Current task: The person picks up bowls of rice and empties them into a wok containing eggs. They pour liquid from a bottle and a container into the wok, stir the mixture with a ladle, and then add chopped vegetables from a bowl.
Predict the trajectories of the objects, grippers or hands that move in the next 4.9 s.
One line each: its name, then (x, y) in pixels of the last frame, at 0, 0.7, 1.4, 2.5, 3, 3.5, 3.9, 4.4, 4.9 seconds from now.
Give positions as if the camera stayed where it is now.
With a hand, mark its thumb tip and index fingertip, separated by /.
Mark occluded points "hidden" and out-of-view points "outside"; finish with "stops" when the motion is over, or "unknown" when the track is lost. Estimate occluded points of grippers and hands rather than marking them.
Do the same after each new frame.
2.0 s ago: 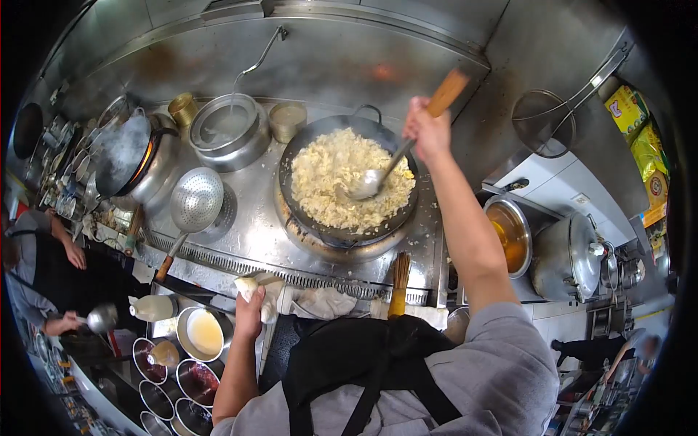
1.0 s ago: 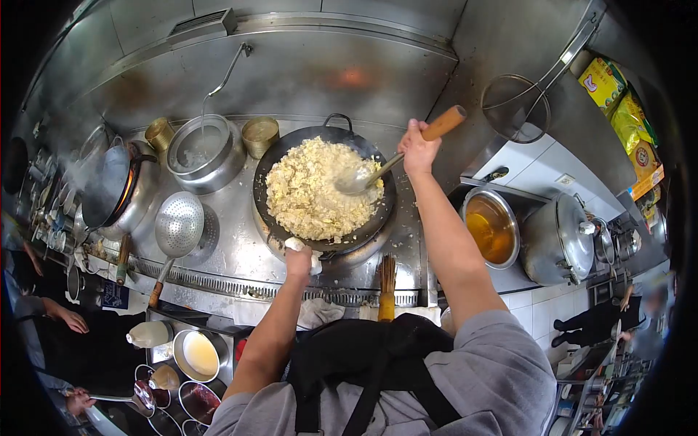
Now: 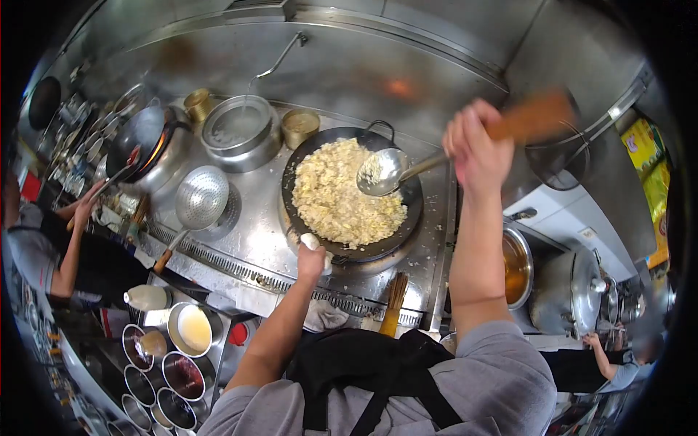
metal ladle with wooden handle: (434, 161) (379, 156) (375, 176) (392, 235) stops
small white cloth: (315, 250) (318, 251) (305, 268) (261, 305) stops
small steel bowl for chopped greens: hidden hidden hidden hidden outside outside outside outside (271, 178)
left hand: (322, 245)/(316, 241) (324, 246)/(313, 240) (305, 255)/(305, 252) (260, 372)/(248, 366) outside outside outside outside (253, 222)/(234, 164)
right hand: (452, 110)/(458, 130) (366, 108)/(378, 127) (353, 112)/(366, 125) (389, 333)/(377, 328) (274, 350)/(260, 344) (281, 357)/(277, 354) (269, 395)/(267, 392) (354, 369)/(354, 364) (427, 362)/(428, 358)

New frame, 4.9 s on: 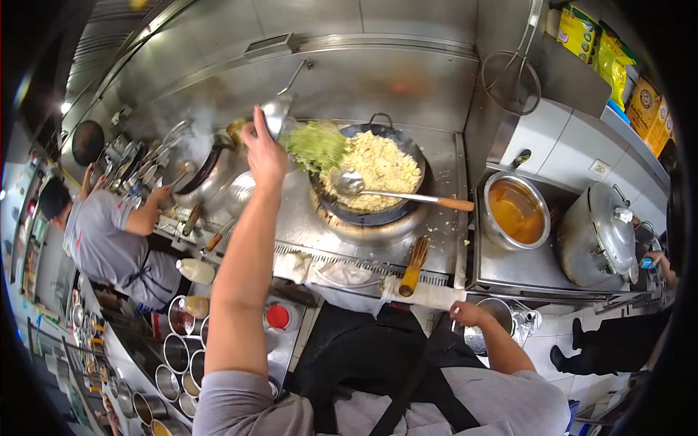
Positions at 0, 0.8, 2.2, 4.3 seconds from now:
small steel bowl for chopped greens: (275, 118) (297, 225) outside hidden
left hand: (267, 143)/(254, 107) (286, 240)/(273, 221) outside unknown
right hand: (450, 314)/(452, 312) (424, 276)/(422, 273) (307, 349)/(307, 349) unknown

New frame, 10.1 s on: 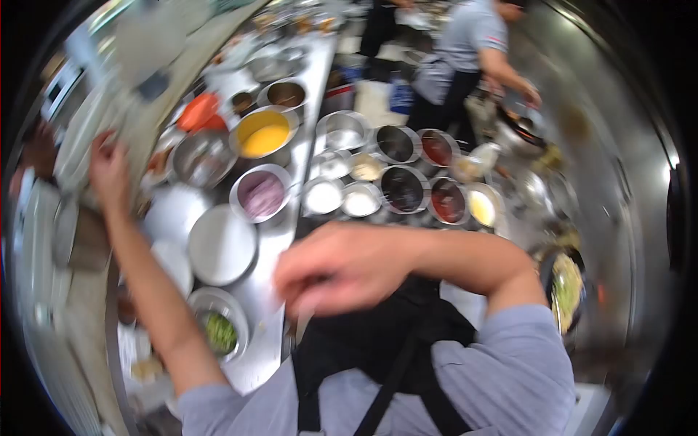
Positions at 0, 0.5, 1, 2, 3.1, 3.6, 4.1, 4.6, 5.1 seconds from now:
metal ladle with wooden handle: (558, 311) (558, 311) (558, 311) (558, 311) (558, 311) (570, 318) (575, 300) (612, 307) (612, 307)
small steel bowl for chopped greens: (217, 329) (217, 329) (215, 330) (217, 328) (413, 232) (503, 254) (540, 255) (569, 274) (586, 286)
left hand: (120, 142)/(115, 129) (185, 298)/(182, 286) (200, 313)/(203, 302) (197, 329)/(193, 325) (388, 251)/(382, 230) (476, 263)/(473, 248) (522, 264)/(518, 243) (558, 283)/(558, 264) (579, 291)/(579, 275)
right hand: (314, 309)/(291, 300) (460, 268)/(456, 262) (451, 275)/(446, 269) (453, 286)/(449, 281) (521, 315)/(520, 307) (562, 351)/(566, 348) (562, 313)/(567, 304) (567, 277)/(569, 268) (613, 290)/(616, 286)

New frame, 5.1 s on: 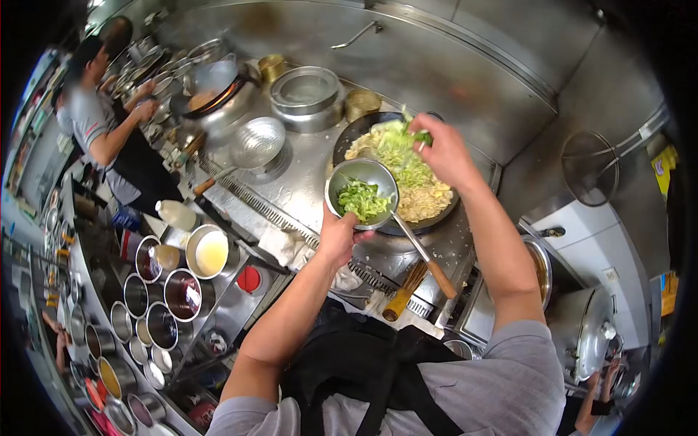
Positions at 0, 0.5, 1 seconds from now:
small steel bowl for chopped greens: (362, 194) (243, 264) (162, 430)
left hand: (357, 216)/(341, 190) (243, 288)/(237, 272) outside
right hand: (417, 140)/(414, 128) (468, 92)/(467, 86) (260, 238)/(262, 236)

